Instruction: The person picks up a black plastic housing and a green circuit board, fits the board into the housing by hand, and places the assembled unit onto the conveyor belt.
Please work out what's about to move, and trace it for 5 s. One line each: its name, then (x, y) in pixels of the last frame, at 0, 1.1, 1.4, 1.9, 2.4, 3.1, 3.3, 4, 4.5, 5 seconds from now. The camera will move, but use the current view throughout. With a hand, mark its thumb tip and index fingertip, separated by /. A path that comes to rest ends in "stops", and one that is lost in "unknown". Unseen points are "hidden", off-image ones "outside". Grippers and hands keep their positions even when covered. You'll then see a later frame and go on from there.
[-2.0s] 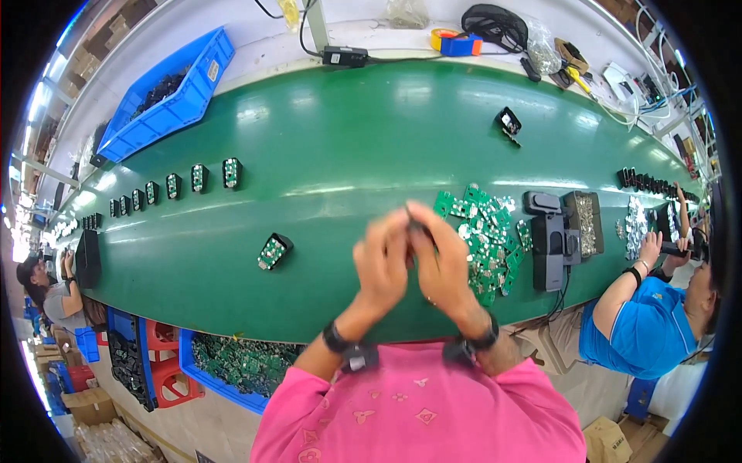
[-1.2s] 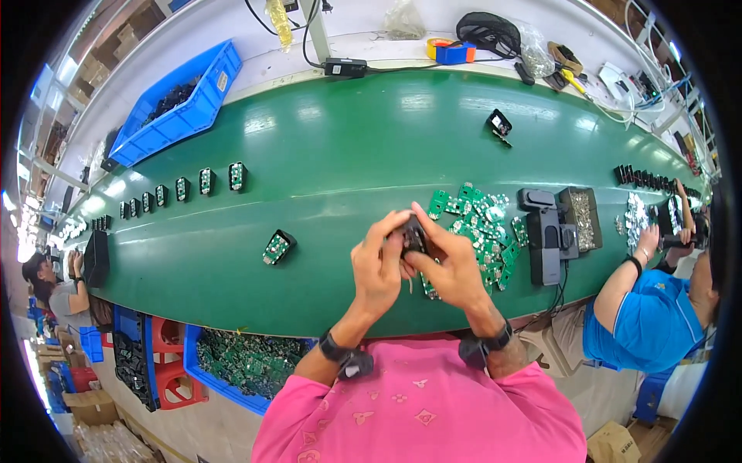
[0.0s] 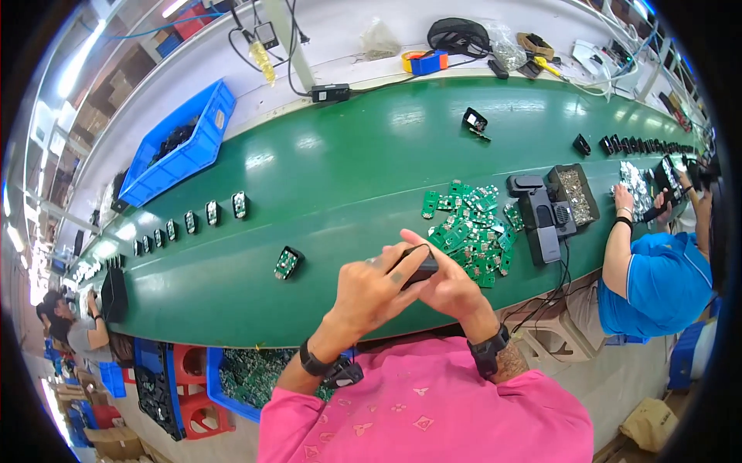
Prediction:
black plastic housing with green circuit board: (419, 264) (361, 232) (363, 236) (392, 233) (409, 237) (405, 232) (402, 232) (399, 235) (393, 235) (384, 225)
left hand: (422, 286)/(426, 253) (369, 249)/(368, 224) (370, 248)/(371, 225) (390, 241)/(394, 220) (403, 240)/(406, 222) (414, 255)/(406, 222) (406, 253)/(397, 217) (393, 257)/(394, 223) (390, 244)/(387, 227) (384, 242)/(375, 219)
right hand: (439, 288)/(402, 234) (384, 249)/(389, 227) (385, 250)/(388, 229) (410, 244)/(415, 240) (427, 235)/(429, 235) (427, 233)/(427, 239) (418, 243)/(424, 244) (412, 241)/(420, 250) (408, 238)/(404, 216) (395, 239)/(384, 215)

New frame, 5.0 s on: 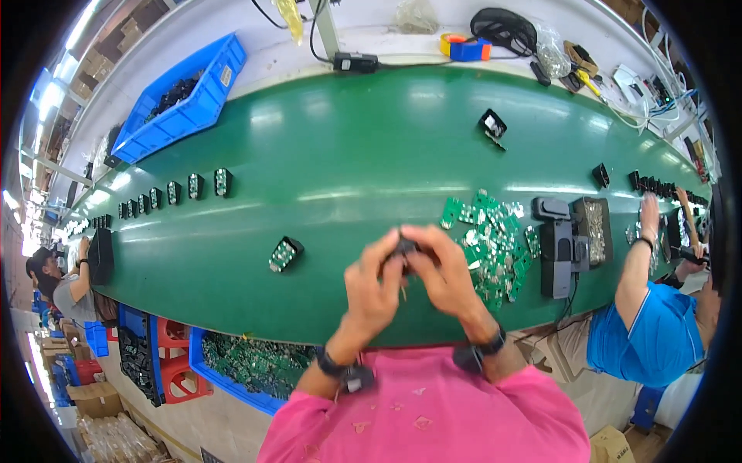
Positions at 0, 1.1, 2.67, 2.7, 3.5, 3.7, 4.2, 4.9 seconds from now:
black plastic housing with green circuit board: (405, 247) (299, 163) stops
black plastic housing with green circuit board: (493, 125) (439, 153) (401, 238) (402, 238) (408, 244) (411, 251) (411, 242) (420, 246)
left hand: (397, 256)/(391, 230) (409, 211)/(399, 194) (397, 246)/(400, 216) (397, 247)/(400, 216) (408, 256)/(407, 220) (409, 259)/(414, 229) (404, 252)/(401, 220) (409, 257)/(415, 224)
right hand: (409, 255)/(403, 227) (456, 154)/(458, 147) (419, 240)/(422, 243) (420, 240)/(423, 243) (426, 252)/(424, 255) (432, 241)/(429, 242) (439, 241)/(436, 243) (437, 259)/(442, 264)

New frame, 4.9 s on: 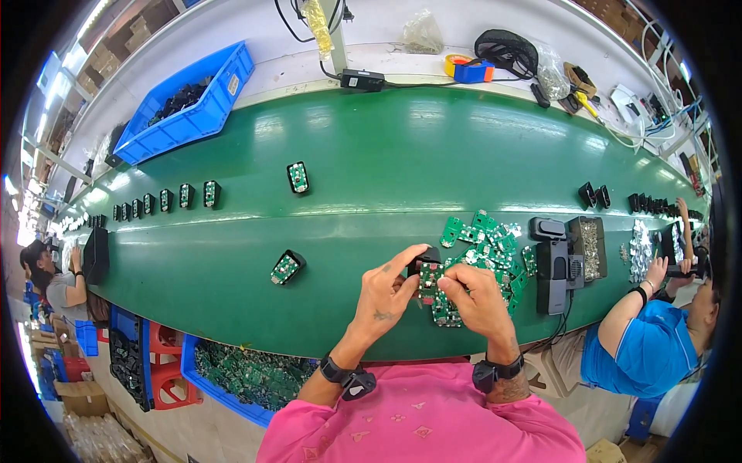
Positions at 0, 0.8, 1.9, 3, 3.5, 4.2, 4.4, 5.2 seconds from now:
black plastic housing with green circuit board: (425, 266) (424, 266) (313, 255) (282, 253) (334, 188) (317, 168) stops
black plastic housing with green circuit board: (288, 267) (288, 267) (288, 267) (288, 267) (288, 267) (296, 264) (326, 266) (392, 285)
left hand: (413, 276)/(420, 244) (415, 270)/(412, 250) (318, 271)/(301, 246) (294, 264)/(275, 239) (286, 267)/(273, 246) (304, 277)/(287, 254) (330, 276)/(310, 254) (391, 296)/(385, 259)
right hand: (440, 279)/(444, 284) (427, 272)/(431, 237) (330, 276)/(308, 235) (305, 271)/(281, 232) (346, 206)/(340, 173) (357, 170)/(371, 156) (340, 261)/(338, 238) (397, 278)/(389, 262)

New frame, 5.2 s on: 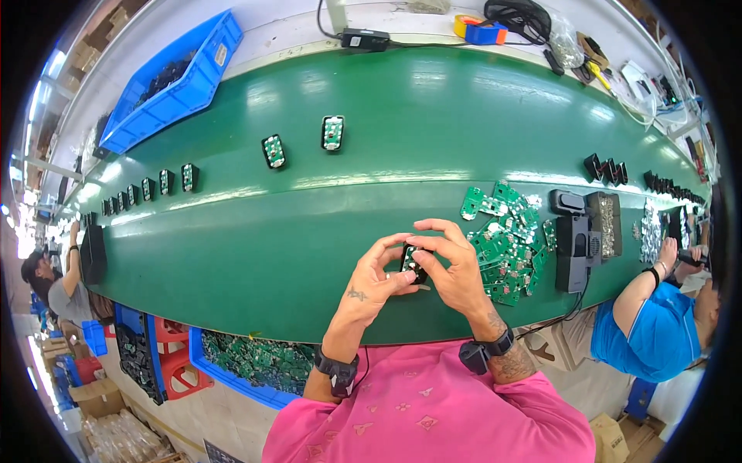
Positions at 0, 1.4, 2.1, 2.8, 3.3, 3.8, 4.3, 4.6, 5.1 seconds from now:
black plastic housing with green circuit board: (414, 263) (436, 252) (445, 259) (436, 246) (429, 252) (453, 275) (441, 248) (436, 254) (425, 256)
left hand: (414, 276)/(404, 234) (423, 263)/(422, 229) (431, 266)/(428, 238) (427, 254)/(424, 228) (419, 248)/(418, 228) (446, 284)/(451, 271) (431, 258)/(432, 237) (430, 260)/(429, 227) (421, 268)/(418, 231)
right hand: (419, 255)/(411, 239) (446, 260)/(448, 267) (446, 266)/(441, 228) (439, 255)/(437, 218) (434, 251)/(430, 221) (444, 284)/(452, 260) (442, 255)/(439, 226) (444, 250)/(436, 223) (434, 274)/(436, 230)

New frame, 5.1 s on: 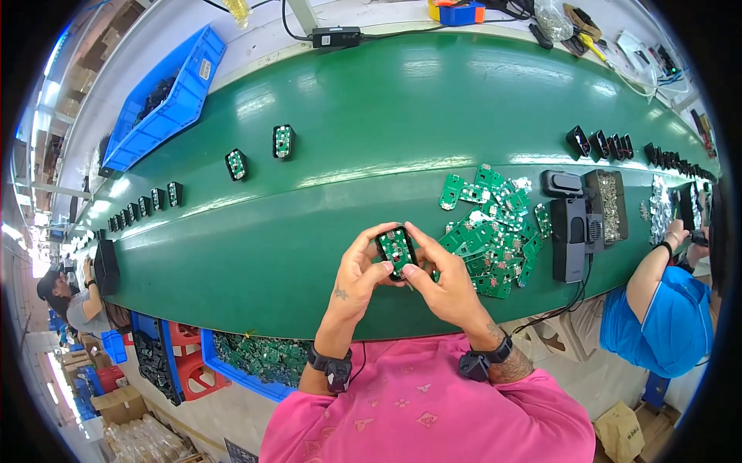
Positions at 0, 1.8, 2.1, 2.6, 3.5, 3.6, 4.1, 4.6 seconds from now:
black plastic housing with green circuit board: (397, 251) (400, 255) (407, 255) (428, 251) (428, 235) (426, 235) (419, 238) (420, 253)
left hand: (393, 264)/(392, 225) (382, 231)/(397, 263) (395, 233)/(411, 265) (428, 236)/(425, 216) (424, 246)/(422, 201) (421, 248)/(419, 201) (414, 249)/(413, 205) (413, 268)/(411, 246)
right hand: (409, 269)/(410, 224) (398, 283)/(405, 226) (405, 282)/(413, 227) (430, 274)/(434, 207) (435, 254)/(434, 196) (434, 253)/(432, 197) (429, 258)/(422, 202) (427, 267)/(422, 241)

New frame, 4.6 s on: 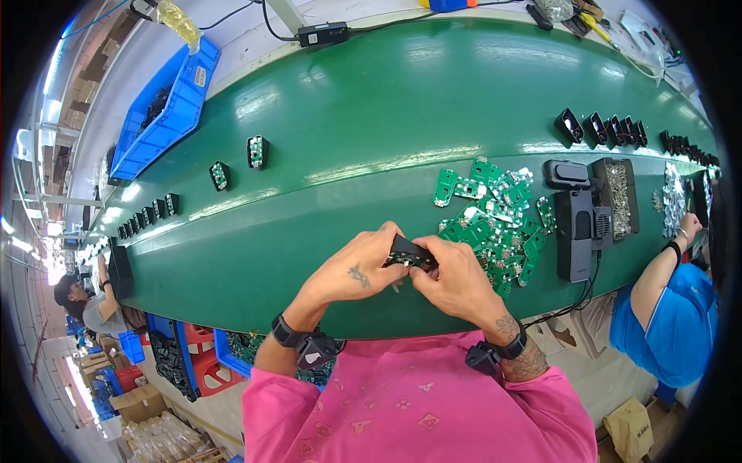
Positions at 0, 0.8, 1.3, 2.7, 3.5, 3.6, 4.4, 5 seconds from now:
black plastic housing with green circuit board: (410, 253) (402, 268) (404, 304) (403, 290) (409, 284) (410, 284) (394, 258) (417, 282)
left hand: (403, 269)/(401, 246) (417, 277)/(396, 245) (417, 294)/(410, 270) (419, 290)/(409, 256) (426, 289)/(420, 244) (426, 290)/(420, 245) (411, 294)/(397, 240) (421, 311)/(427, 249)
right hand: (418, 268)/(413, 241) (417, 278)/(404, 240) (420, 309)/(409, 277) (403, 308)/(395, 271) (401, 317)/(409, 264) (402, 316)/(411, 264) (419, 268)/(410, 238) (427, 241)/(395, 252)

